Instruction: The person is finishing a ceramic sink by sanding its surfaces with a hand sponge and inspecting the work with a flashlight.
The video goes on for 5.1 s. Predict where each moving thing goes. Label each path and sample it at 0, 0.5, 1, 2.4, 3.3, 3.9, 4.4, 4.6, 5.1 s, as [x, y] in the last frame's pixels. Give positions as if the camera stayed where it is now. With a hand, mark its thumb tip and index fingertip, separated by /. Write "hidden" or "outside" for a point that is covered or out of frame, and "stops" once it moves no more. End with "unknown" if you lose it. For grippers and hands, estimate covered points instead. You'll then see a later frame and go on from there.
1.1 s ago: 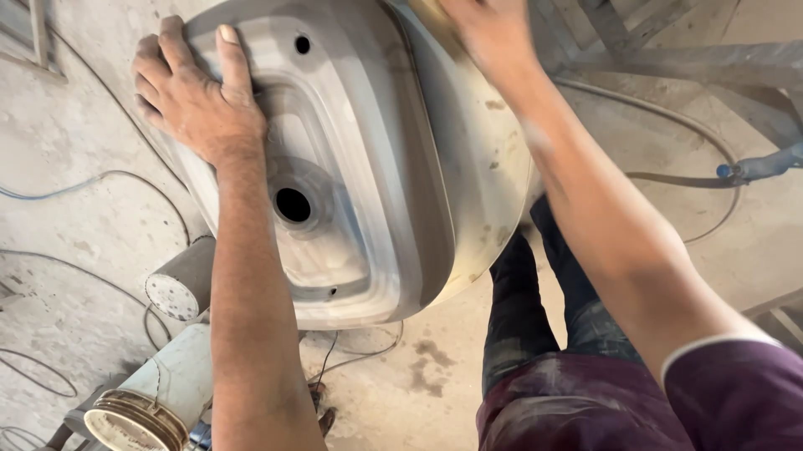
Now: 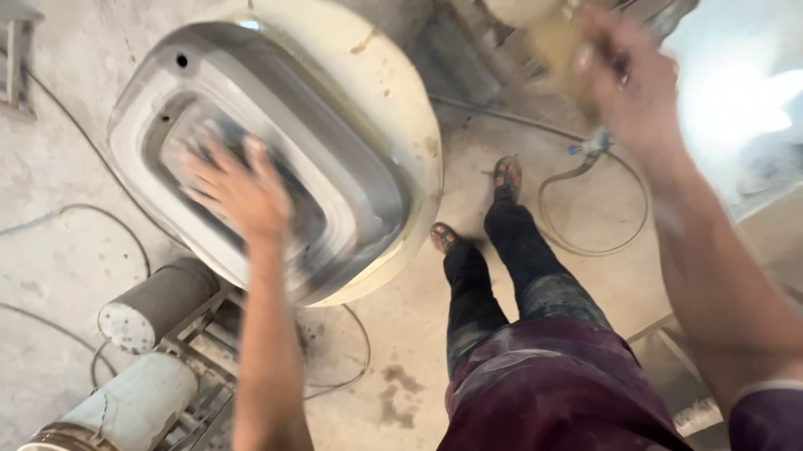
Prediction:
gray ceramic sink: [257, 163] [256, 166] [270, 156] [295, 162] [285, 158] [299, 151] [301, 153] [294, 163] [305, 198]
round cream turntable: [307, 150] [305, 148] [325, 156] [355, 161] [338, 164] [338, 155] [339, 156] [327, 160] [333, 185]
yellow hand sponge: [558, 53] outside stops
black and white flashlight: [788, 98] [771, 125] hidden [468, 200] [482, 200] [480, 209] [491, 199] [475, 209] [465, 206]
left hand: [244, 138]/[185, 132] [316, 170]/[262, 157] [330, 149]/[280, 134] [312, 189]/[277, 149] [295, 188]/[248, 162] [327, 192]/[267, 195] [312, 208]/[259, 185] [334, 190]/[286, 184] [339, 237]/[298, 225]
right hand: [574, 70]/[572, 52] [764, 122]/[798, 95] [710, 241]/[725, 227] [478, 221]/[484, 191] [492, 219]/[500, 194] [493, 226]/[499, 200] [502, 218]/[505, 194] [488, 220]/[491, 196] [482, 219]/[483, 194]

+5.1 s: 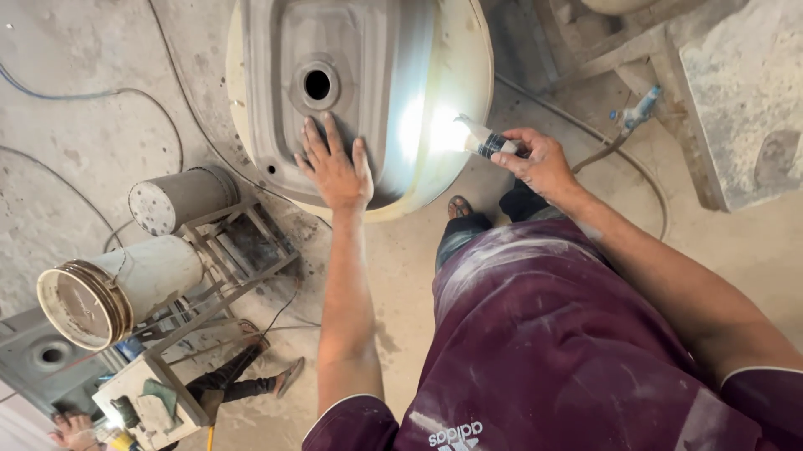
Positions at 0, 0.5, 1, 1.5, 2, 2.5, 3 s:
gray ceramic sink: [333, 85] [327, 97] [323, 79] [326, 78] [334, 85] [328, 60] [337, 72]
round cream turntable: [361, 90] [356, 101] [357, 90] [360, 87] [369, 92] [363, 66] [365, 77]
black and white flashlight: [483, 139] [482, 135] [487, 142] [499, 129] [518, 138] [717, 176] outside
left hand: [354, 134]/[318, 113] [354, 125]/[312, 112] [345, 115]/[294, 116] [343, 121]/[282, 145] [338, 132]/[267, 139] [319, 130]/[271, 144] [327, 137]/[278, 139]
right hand: [496, 156]/[503, 135] [497, 151]/[502, 131] [503, 155]/[507, 135] [512, 145]/[516, 124] [532, 154]/[538, 133] [711, 213]/[733, 185] outside

